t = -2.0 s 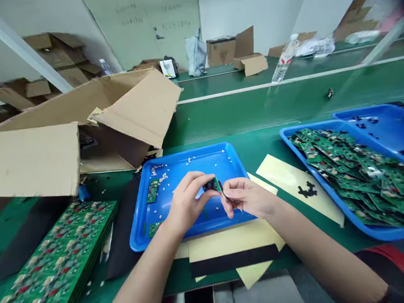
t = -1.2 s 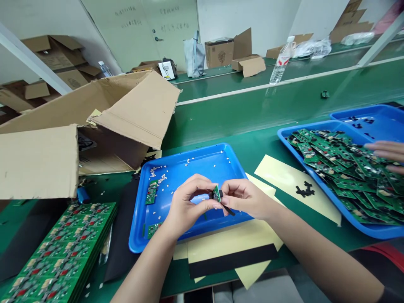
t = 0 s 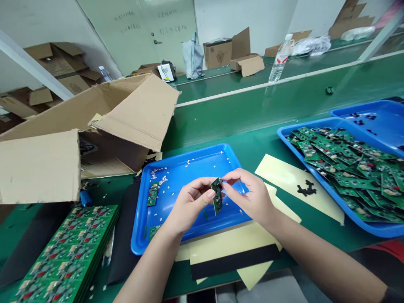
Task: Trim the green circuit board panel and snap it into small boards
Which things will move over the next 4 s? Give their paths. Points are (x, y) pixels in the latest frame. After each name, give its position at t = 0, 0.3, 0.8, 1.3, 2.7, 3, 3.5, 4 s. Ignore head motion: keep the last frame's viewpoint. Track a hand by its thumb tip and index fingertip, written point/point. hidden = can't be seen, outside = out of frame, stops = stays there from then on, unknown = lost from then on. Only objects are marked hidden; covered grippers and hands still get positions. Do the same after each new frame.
small green circuit board: (217, 195) (216, 197) (216, 200) (212, 202) (211, 186) (209, 182) (215, 188) (219, 199)
left hand: (215, 194)/(221, 186) (213, 193)/(220, 180) (216, 195)/(225, 186) (218, 194)/(224, 197) (215, 194)/(214, 181) (208, 190)/(207, 175) (216, 199)/(215, 183) (218, 198)/(220, 185)
right hand: (226, 186)/(225, 183) (225, 190)/(227, 194) (228, 186)/(229, 188) (226, 185)/(225, 185) (223, 195)/(220, 193) (224, 191)/(220, 188) (221, 194)/(222, 196) (224, 190)/(226, 192)

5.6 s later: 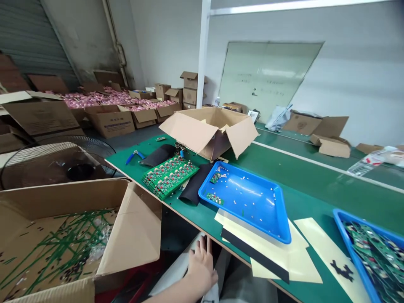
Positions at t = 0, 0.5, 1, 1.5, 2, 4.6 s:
green circuit board panel: (170, 174) (170, 174) (170, 174) (170, 174) (172, 169) (235, 184)
blue-handled cutters: (135, 156) (135, 156) (135, 156) (135, 156) (135, 156) (215, 200)
left hand: (212, 271)/(207, 236) (213, 276)/(205, 237) (191, 275)/(185, 246) (167, 195)/(163, 184) (164, 183)/(165, 180) (204, 191)/(202, 188)

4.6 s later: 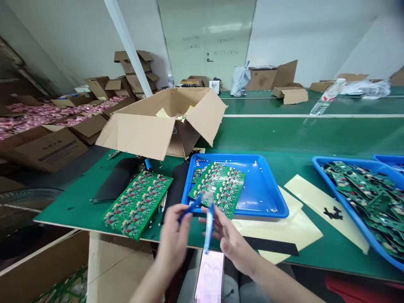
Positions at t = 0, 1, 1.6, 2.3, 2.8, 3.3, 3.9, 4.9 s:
green circuit board panel: (218, 188) (223, 184) (225, 186) (224, 185) (221, 183) (220, 180) (220, 181) (230, 179)
blue-handled cutters: (203, 212) (257, 238) (258, 240) (263, 236) (265, 228) (268, 224) (270, 218) (285, 210)
left hand: (183, 216)/(181, 211) (232, 209)/(228, 222) (241, 214)/(240, 227) (244, 213)/(242, 224) (244, 212)/(242, 219) (244, 210)/(242, 218) (240, 204)/(239, 214) (217, 177)/(209, 184)
right hand: (222, 242)/(211, 206) (259, 229)/(247, 248) (257, 236)/(247, 249) (263, 228)/(254, 244) (263, 222)/(258, 239) (259, 221)/(267, 240) (262, 213)/(257, 229) (277, 204)/(268, 218)

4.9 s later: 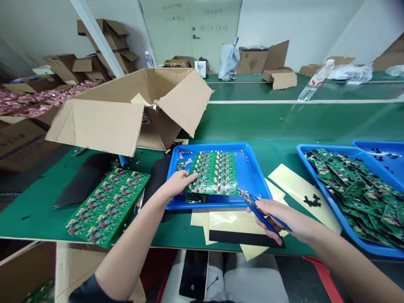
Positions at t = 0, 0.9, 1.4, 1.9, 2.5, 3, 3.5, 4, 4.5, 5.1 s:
green circuit board panel: (213, 173) (211, 167) (164, 206) hidden outside outside outside outside outside outside
blue-handled cutters: (261, 212) (265, 201) (247, 204) outside outside outside outside outside outside outside
left hand: (198, 173)/(191, 180) (206, 173)/(201, 165) (141, 225)/(145, 204) unknown
right hand: (256, 201)/(249, 212) (258, 192)/(254, 201) (243, 199)/(240, 205) outside outside outside outside outside outside outside

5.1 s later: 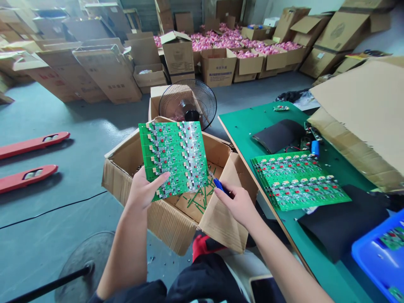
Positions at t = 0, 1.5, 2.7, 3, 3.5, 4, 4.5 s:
green circuit board panel: (174, 159) (163, 158) (175, 164) stops
blue-handled cutters: (219, 184) (219, 179) (220, 176) (220, 175) (219, 174) (220, 175) (216, 173)
left hand: (171, 174)/(163, 166) (158, 172)/(153, 162) (166, 179)/(161, 168) (166, 181)/(160, 168) (164, 179)/(160, 168) (165, 179)/(160, 167) (172, 177)/(162, 172)
right hand: (215, 189)/(214, 184) (214, 186)/(219, 176) (219, 184)/(212, 178) (221, 183)/(216, 188) (218, 180)/(209, 178) (219, 178)/(214, 187) (213, 177)/(209, 180)

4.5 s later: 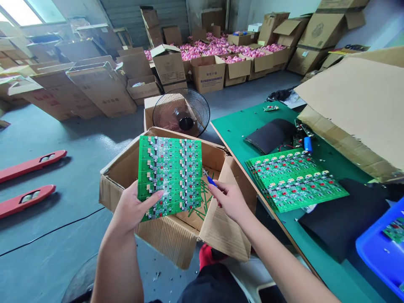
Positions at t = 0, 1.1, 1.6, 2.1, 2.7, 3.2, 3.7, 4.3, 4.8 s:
green circuit board panel: (170, 177) (163, 182) (166, 183) (166, 182) (168, 184) (164, 181) (162, 181) (199, 199) (193, 197)
blue-handled cutters: (211, 181) (212, 174) (215, 174) (215, 175) (216, 175) (213, 172) (222, 166) (248, 172) (240, 176)
left hand: (166, 191)/(157, 186) (153, 199)/(147, 189) (157, 200)/(150, 189) (157, 199)/(150, 188) (158, 202)/(152, 192) (163, 195)/(152, 192) (154, 197)/(147, 188) (181, 176)/(192, 183) unknown
right hand: (208, 186)/(205, 188) (211, 181)/(205, 179) (215, 178)/(210, 185) (214, 179)/(209, 185) (215, 177)/(212, 190) (210, 176)/(208, 185) (219, 173)/(217, 169) (236, 182)/(237, 173) (228, 177)/(230, 173)

